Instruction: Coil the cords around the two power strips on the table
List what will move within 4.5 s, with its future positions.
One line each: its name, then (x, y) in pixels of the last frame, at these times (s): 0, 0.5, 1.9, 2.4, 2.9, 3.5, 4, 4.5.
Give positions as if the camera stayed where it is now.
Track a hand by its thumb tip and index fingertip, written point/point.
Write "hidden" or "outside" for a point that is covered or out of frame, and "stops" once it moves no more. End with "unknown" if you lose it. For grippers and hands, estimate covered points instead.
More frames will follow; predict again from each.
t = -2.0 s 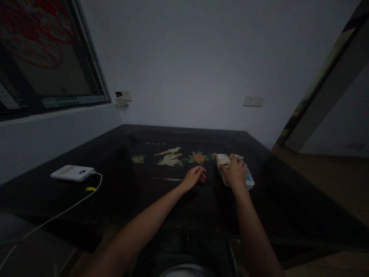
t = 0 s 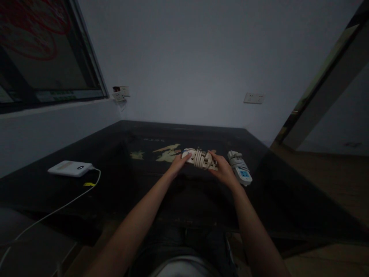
white power strip with cream cord: (199, 159) (201, 153) (205, 154) (203, 154) stops
left hand: (191, 154)/(191, 156) (204, 170)/(202, 161) (199, 165)/(198, 162) stops
right hand: (211, 168)/(208, 152) (203, 164)/(211, 151) (204, 162)/(206, 163) (202, 163)/(204, 166) (202, 163)/(205, 165) (202, 163)/(205, 164) (202, 162)/(204, 164) (201, 162)/(204, 161)

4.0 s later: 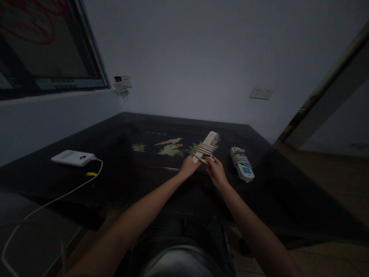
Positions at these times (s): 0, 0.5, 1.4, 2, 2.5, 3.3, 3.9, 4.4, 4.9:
white power strip with cream cord: (205, 148) (205, 148) (206, 145) (194, 139) (194, 142) (209, 164) (200, 141) (189, 140) (189, 142)
left hand: (203, 161)/(201, 156) (202, 159)/(200, 156) (199, 159)/(200, 152) (193, 148)/(192, 148) (192, 150)/(190, 149) (198, 169)/(200, 164) (193, 151)/(192, 147) (188, 146)/(187, 147) (187, 149)/(186, 148)
right hand: (205, 157)/(206, 158) (204, 157)/(206, 156) (229, 149)/(233, 147) (215, 158)/(218, 150) (207, 167)/(206, 165) (235, 149)/(235, 149) (222, 154)/(226, 151) (225, 150)/(229, 145) (238, 146)/(234, 145)

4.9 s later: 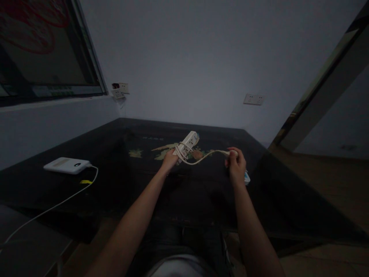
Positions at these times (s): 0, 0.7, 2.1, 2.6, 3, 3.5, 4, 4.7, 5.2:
white power strip with cream cord: (186, 147) (202, 174) (194, 155) (204, 182) (207, 165) (184, 146) (187, 148) (197, 160) (206, 179)
left hand: (183, 154)/(182, 153) (195, 177)/(192, 177) (190, 160)/(189, 159) (196, 184)/(195, 183) (196, 171)/(197, 170) (184, 150)/(182, 153) (184, 154)/(182, 154) (190, 167)/(188, 167) (195, 181)/(195, 179)
right hand: (232, 151)/(228, 150) (262, 154)/(261, 154) (217, 157)/(218, 152) (233, 152)/(237, 149) (218, 159)/(219, 155) (213, 160)/(213, 157) (213, 161)/(211, 159) (246, 153)/(244, 149) (238, 152)/(241, 151)

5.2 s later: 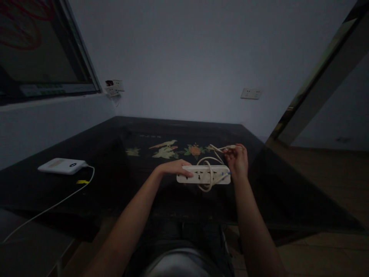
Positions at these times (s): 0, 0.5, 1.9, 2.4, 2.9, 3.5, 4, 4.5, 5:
white power strip with cream cord: (204, 175) (198, 152) (189, 147) (203, 172) (205, 154) (188, 144) (189, 148) (192, 156) (198, 154)
left hand: (192, 177)/(193, 175) (190, 158)/(190, 158) (184, 156)/(183, 154) (191, 173)/(196, 168) (194, 163)/(195, 156) (183, 153)/(181, 151) (185, 157)/(183, 155) (191, 159)/(190, 160) (195, 155)/(198, 157)
right hand: (235, 147)/(238, 145) (209, 156)/(208, 154) (228, 146)/(224, 145) (237, 132)/(235, 133) unknown

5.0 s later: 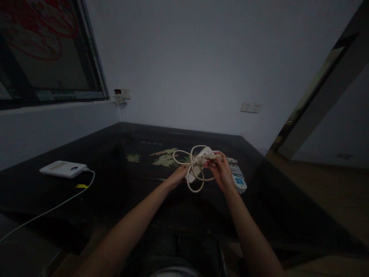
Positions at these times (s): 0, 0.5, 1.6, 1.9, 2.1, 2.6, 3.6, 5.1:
white power strip with cream cord: (198, 164) (200, 160) (193, 160) (192, 160) (191, 160) (193, 160) (193, 162) (187, 159)
left hand: (195, 165)/(198, 166) (196, 165)/(198, 161) (196, 170)/(195, 161) (195, 169)/(194, 161) (195, 170)/(195, 163) (194, 173)/(198, 164) (197, 169)/(198, 163) (186, 160)/(192, 161)
right hand: (216, 159)/(216, 154) (217, 157)/(216, 155) (211, 160)/(212, 157) (211, 160)/(210, 158) (210, 160)/(209, 157) (208, 162)/(210, 158) (199, 166)/(201, 164) (206, 165)/(204, 165)

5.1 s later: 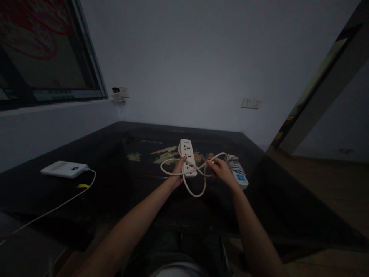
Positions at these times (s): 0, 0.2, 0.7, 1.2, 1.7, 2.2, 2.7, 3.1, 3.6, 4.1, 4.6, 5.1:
white power strip with cream cord: (187, 157) (187, 157) (189, 160) (182, 157) (183, 158) (185, 158) (184, 157) (179, 152) (172, 149) (180, 152) (187, 159) (189, 155)
left hand: (187, 158)/(193, 158) (186, 157)/(191, 158) (189, 160)/(193, 161) (181, 156)/(188, 159) (180, 156)/(186, 158) (188, 160)/(188, 157) (188, 161)/(186, 156) (183, 158)/(179, 153) (176, 152)/(170, 147) (184, 155)/(180, 149) (187, 158)/(190, 158) (192, 163)/(190, 154)
right hand: (207, 162)/(205, 162) (207, 163)/(207, 164) (217, 169)/(215, 168) (237, 162)/(228, 160) (272, 169)/(275, 160) (240, 163)/(242, 158) (213, 155)/(215, 148) (222, 153)/(218, 151) (241, 151)/(235, 152) (246, 152)/(240, 156) (267, 155)/(260, 156) (251, 152)/(242, 150)

